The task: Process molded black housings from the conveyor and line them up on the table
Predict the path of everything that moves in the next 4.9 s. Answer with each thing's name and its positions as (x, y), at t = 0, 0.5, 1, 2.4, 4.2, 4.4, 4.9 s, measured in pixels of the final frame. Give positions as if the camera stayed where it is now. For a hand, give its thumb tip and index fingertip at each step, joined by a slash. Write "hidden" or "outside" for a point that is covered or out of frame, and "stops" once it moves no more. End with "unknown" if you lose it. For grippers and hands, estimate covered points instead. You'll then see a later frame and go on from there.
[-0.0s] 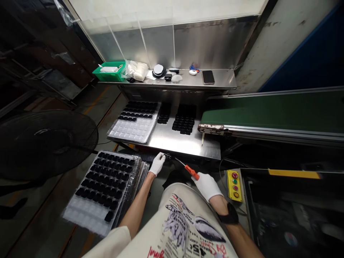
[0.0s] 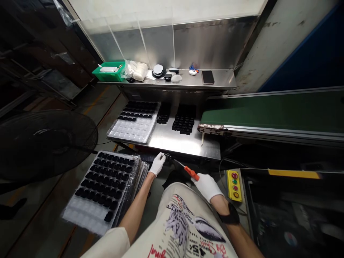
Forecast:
orange air blow gun: (191, 172) (190, 173) (186, 180) hidden (193, 176) stops
black molded housing: (168, 156) (167, 157) (165, 157) (166, 161) (169, 164) stops
left hand: (167, 156)/(164, 159) (167, 156)/(163, 160) (167, 156)/(162, 159) (168, 161)/(164, 164) (169, 163)/(166, 167) (169, 164)/(165, 168) (167, 167)/(167, 166)
right hand: (192, 178)/(195, 183) (191, 180)/(194, 185) (186, 186)/(191, 192) unknown

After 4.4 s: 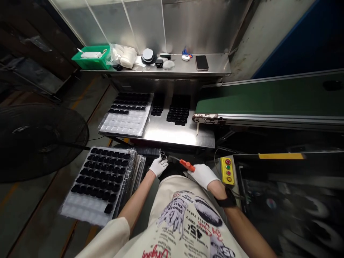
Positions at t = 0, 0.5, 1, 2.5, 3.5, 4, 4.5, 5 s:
orange air blow gun: (187, 165) (187, 163) (189, 162) (204, 119) stops
black molded housing: (163, 155) (165, 155) (166, 151) (140, 118) (156, 105) (146, 111) (152, 110) (157, 106)
left hand: (164, 155)/(161, 160) (163, 158)/(162, 157) (167, 153)/(163, 153) (150, 114)/(147, 125) (155, 106)/(160, 109) unknown
right hand: (187, 172)/(192, 176) (190, 170)/(194, 171) (193, 170)/(195, 172) (183, 139)/(184, 140) (150, 103)/(152, 105) (143, 119)/(146, 105) (146, 123)/(155, 98) (156, 116)/(166, 99)

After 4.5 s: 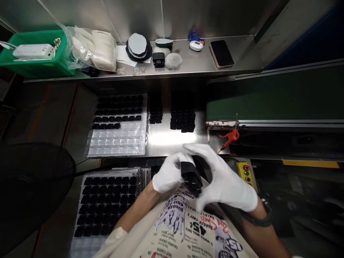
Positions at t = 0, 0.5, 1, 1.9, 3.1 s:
black molded housing: (190, 176) (196, 164) (198, 164) (203, 189) (204, 193)
right hand: (189, 207)/(187, 149) (208, 197)/(217, 159) (201, 170)/(203, 158) (199, 192)/(201, 179) (200, 198)/(204, 184)

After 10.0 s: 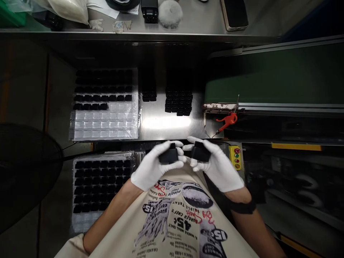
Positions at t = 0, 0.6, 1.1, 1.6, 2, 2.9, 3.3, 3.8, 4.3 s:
black molded housing: (169, 155) (179, 159) (185, 162) (188, 160) (193, 159) (190, 155) (193, 156) (189, 154) (188, 152)
black molded housing: (200, 152) (209, 160) (213, 165) (214, 164) (209, 160) (209, 155) (211, 156) (208, 155) (205, 155)
left hand: (172, 142)/(182, 145) (176, 138)/(197, 150) (181, 144)/(199, 150) (184, 145)/(201, 152) (190, 145)/(202, 154) (183, 141)/(203, 145) (183, 140)/(205, 145) (181, 140)/(199, 144) (174, 140)/(191, 140)
right hand: (202, 139)/(188, 140) (211, 137)/(201, 151) (210, 144)/(206, 159) (218, 139)/(206, 157) (215, 137)/(201, 152) (212, 141)/(206, 145) (215, 141)/(205, 145) (215, 141)/(203, 144) (222, 140)/(200, 140)

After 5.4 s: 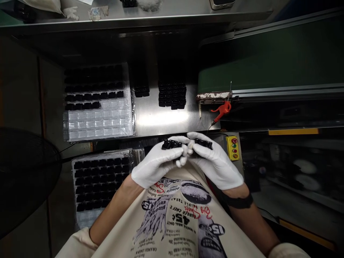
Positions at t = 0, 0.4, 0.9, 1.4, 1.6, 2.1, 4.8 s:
black molded housing: (171, 145) (174, 153) (175, 153) (179, 149) (180, 145) (159, 127) (182, 155)
black molded housing: (203, 145) (207, 152) (207, 152) (205, 150) (200, 147) (187, 125) (186, 127)
left hand: (186, 148)/(190, 149) (178, 136)/(194, 144) (169, 130)/(192, 141) (174, 129)/(191, 139) (176, 131)/(191, 137) (163, 124)/(162, 124) (179, 152)/(180, 157)
right hand: (194, 144)/(190, 135) (206, 126)/(194, 140) (203, 128)/(200, 146) (210, 121)/(198, 143) (211, 122)/(194, 138) (184, 125)/(186, 124) unknown

